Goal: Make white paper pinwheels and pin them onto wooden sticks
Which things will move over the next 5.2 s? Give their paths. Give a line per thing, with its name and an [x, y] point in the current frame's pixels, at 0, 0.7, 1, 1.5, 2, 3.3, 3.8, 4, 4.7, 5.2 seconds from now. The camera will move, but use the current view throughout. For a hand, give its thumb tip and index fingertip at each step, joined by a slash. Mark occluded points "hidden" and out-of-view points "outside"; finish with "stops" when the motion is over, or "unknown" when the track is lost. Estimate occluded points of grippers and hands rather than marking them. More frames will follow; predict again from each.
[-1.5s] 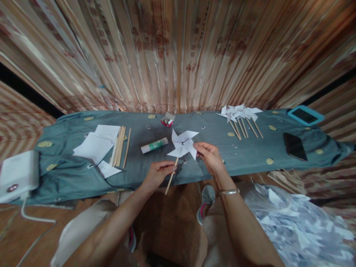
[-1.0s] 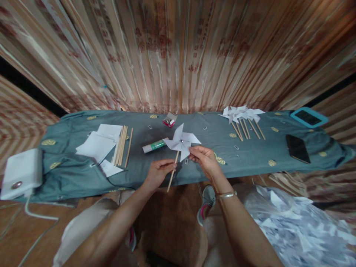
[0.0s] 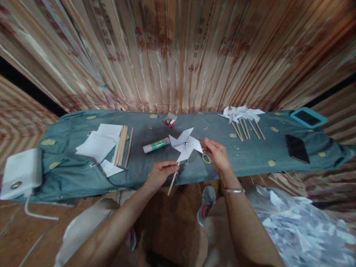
white paper pinwheel on a wooden stick: [184, 146] [182, 144] [182, 143] [181, 143] [182, 142] [186, 148] [184, 146] [182, 145] [180, 143] [178, 141]
left hand: [183, 167]/[180, 164] [182, 165]/[179, 163] [182, 165]/[178, 162] [181, 164]/[178, 162] [181, 164]/[178, 162] [182, 169]/[180, 166] [181, 168]/[178, 165] [180, 167]/[177, 164] [179, 165]/[177, 162] [177, 163]/[174, 160]
right hand: [205, 138]/[202, 144] [195, 143]/[196, 147] [193, 143]/[194, 149] [189, 146]/[191, 151] [190, 146]/[189, 149] [197, 142]/[194, 143] [195, 143]/[195, 152] [191, 145]/[192, 152] [185, 149]/[184, 156] [185, 151]/[183, 159]

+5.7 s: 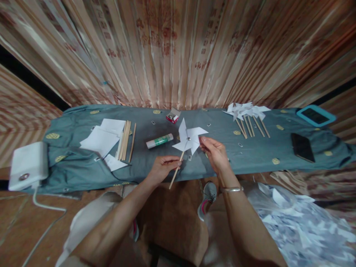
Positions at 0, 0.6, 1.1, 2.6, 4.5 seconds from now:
white paper pinwheel on a wooden stick: [187, 142] [186, 140] [186, 139] [219, 108] [229, 115]
right hand: [201, 139]/[200, 140] [193, 143]/[194, 145] [193, 143]/[194, 146] [222, 132]/[224, 135] [175, 151]/[176, 144]

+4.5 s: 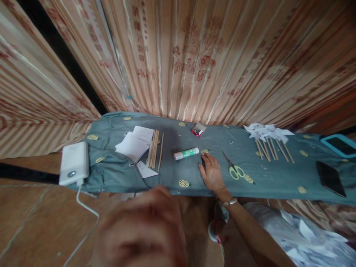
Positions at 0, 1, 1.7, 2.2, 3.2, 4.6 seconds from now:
white paper square: [132, 146] [132, 146] [134, 148] [134, 148] [135, 148] [211, 176]
right hand: [200, 164]/[201, 156] [200, 165]/[202, 156] [201, 166]/[202, 157] [201, 166]/[202, 157] [201, 165]/[201, 156] [222, 185]/[220, 178]

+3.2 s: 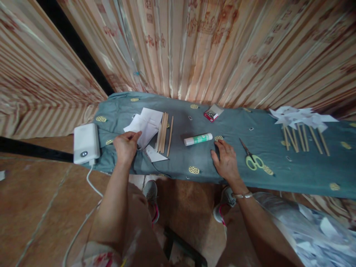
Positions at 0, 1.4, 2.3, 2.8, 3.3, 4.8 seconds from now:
white paper square: [142, 131] [224, 164] [228, 164] [222, 161] [218, 162] [219, 163]
left hand: [140, 133]/[139, 138] [221, 174]/[221, 175] [224, 169]/[219, 158] [213, 166]/[212, 166] [210, 167]/[211, 160] [196, 181]/[205, 170]
right hand: [212, 151]/[214, 142] [236, 174]/[234, 167] [238, 175]/[229, 171] [233, 165]/[229, 164] [226, 159]/[224, 160] [239, 165]/[234, 160]

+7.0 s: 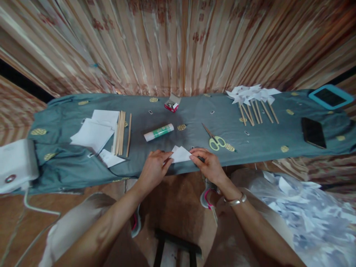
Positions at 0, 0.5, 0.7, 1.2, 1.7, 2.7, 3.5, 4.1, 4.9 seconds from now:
left hand: [172, 158]/[174, 155] [172, 163]/[178, 156] [170, 163]/[175, 159] [170, 163]/[174, 159] [170, 163]/[173, 159] [170, 165]/[180, 160] [174, 172]/[182, 162] [173, 173]/[182, 161] [153, 177]/[163, 163]
right hand: [191, 156]/[189, 159] [189, 155]/[189, 157] [188, 155]/[188, 157] [188, 154]/[189, 157] [187, 153]/[189, 157] [187, 153]/[189, 157] [187, 153]/[189, 157] [188, 156]/[190, 155] [198, 154]/[196, 155]

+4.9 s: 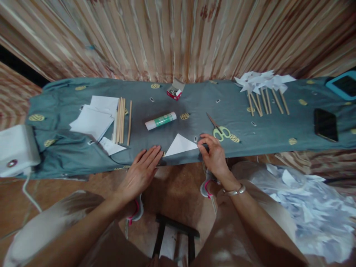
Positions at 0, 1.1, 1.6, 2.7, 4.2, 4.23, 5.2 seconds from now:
white paper square: [180, 146] [180, 143] [176, 146] [170, 143] [189, 132] [191, 130] [166, 108]
scissors with light green handles: [219, 130] [219, 130] [219, 130] [219, 130] [211, 124] [212, 124] [184, 149]
left hand: [154, 166]/[164, 152] [158, 161]/[165, 154] [157, 159]/[163, 153] [170, 144]/[171, 155] [187, 129]/[183, 133] [188, 128]/[184, 132] [166, 109]/[168, 109]
right hand: [200, 144]/[198, 145] [203, 145]/[197, 143] [189, 145]/[188, 143] [184, 145]/[182, 146] [200, 127]/[203, 122] [201, 126]/[205, 121] [177, 159]/[173, 154]

